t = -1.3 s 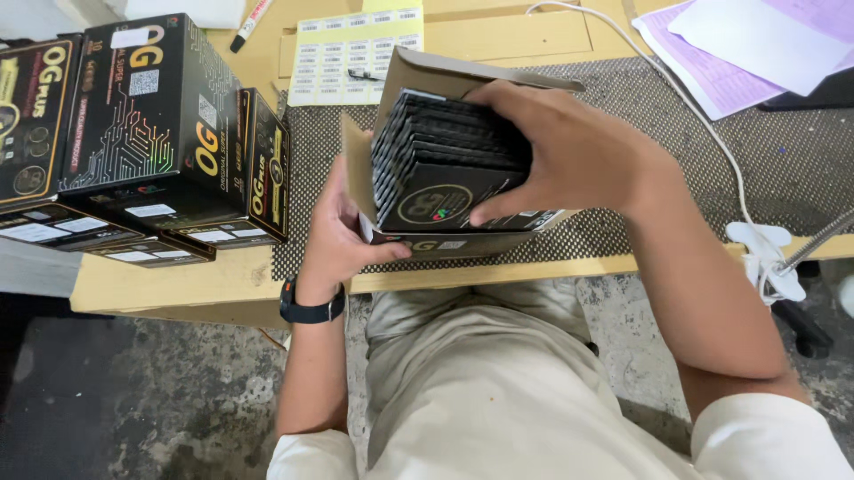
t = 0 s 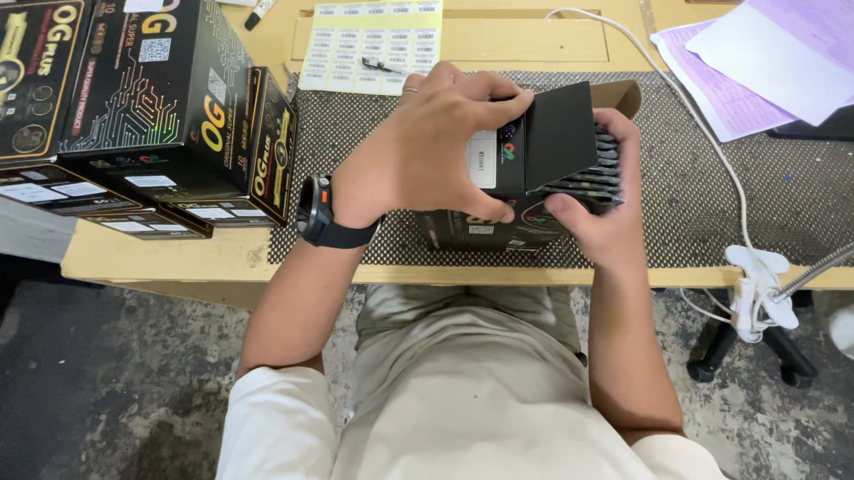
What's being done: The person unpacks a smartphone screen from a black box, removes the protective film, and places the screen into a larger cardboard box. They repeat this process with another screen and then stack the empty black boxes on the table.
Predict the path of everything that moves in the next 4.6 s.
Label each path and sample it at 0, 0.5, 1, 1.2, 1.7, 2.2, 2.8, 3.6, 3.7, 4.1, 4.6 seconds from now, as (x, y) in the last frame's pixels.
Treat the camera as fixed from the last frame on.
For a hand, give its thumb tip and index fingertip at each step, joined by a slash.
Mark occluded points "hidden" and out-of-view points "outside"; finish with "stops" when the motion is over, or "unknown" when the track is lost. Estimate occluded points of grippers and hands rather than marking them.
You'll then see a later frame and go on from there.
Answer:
black OG cardboard box: (514, 173) (517, 174) (506, 164) (473, 174) (437, 191) (434, 195) (419, 199) (429, 204) stops
bundle of black screen packets: (587, 171) (556, 199) (522, 226) (465, 165) (428, 196) (424, 198) (409, 201) (419, 216) hidden hidden hidden
left hand: (509, 230)/(538, 115) (521, 229)/(543, 115) (493, 236)/(531, 112) (429, 232)/(388, 107) (392, 247)/(338, 163) (488, 260)/(424, 186) (479, 307)/(460, 213) (405, 261)/(380, 224) (396, 256)/(378, 234) (373, 240)/(335, 207) (375, 241)/(370, 222)
right hand: (555, 201)/(593, 125) (556, 214)/(594, 120) (483, 234)/(523, 172) (440, 228)/(473, 129) (411, 270)/(398, 179) (460, 233)/(459, 170) (466, 264)/(462, 194) (475, 215)/(490, 167) (482, 242)/(483, 192) (486, 225)/(473, 196) (493, 221)/(470, 211)

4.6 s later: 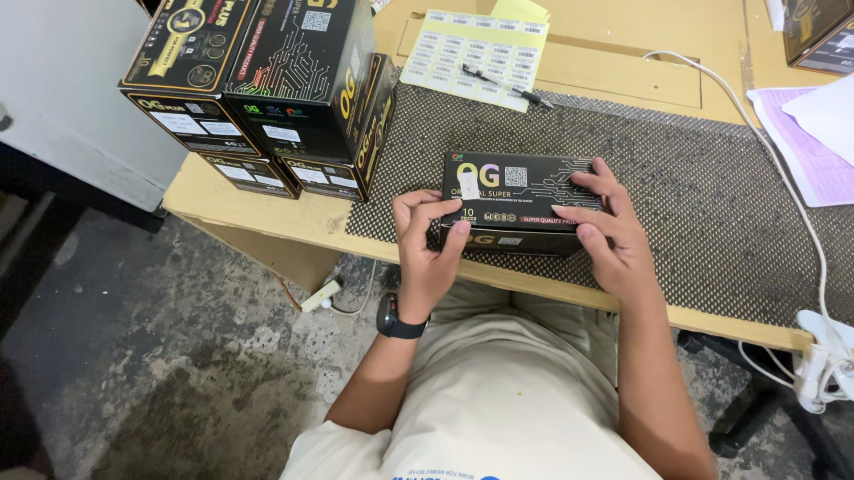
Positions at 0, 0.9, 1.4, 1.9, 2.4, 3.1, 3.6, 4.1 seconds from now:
black OG cardboard box: (520, 200) (542, 206) (461, 79) outside outside outside outside outside
left hand: (465, 227)/(463, 209) (452, 235)/(418, 218) (471, 252)/(359, 206) (207, 100)/(112, 22) (170, 84)/(48, 50) (237, 109)/(93, 46) (235, 98)/(84, 60) (287, 158)/(176, 107)
right hand: (582, 230)/(559, 217) (554, 315)/(638, 238) (451, 288)/(454, 301) (250, 100)/outside (225, 102)/outside (212, 84)/outside (275, 147)/outside (322, 168)/(369, 66)

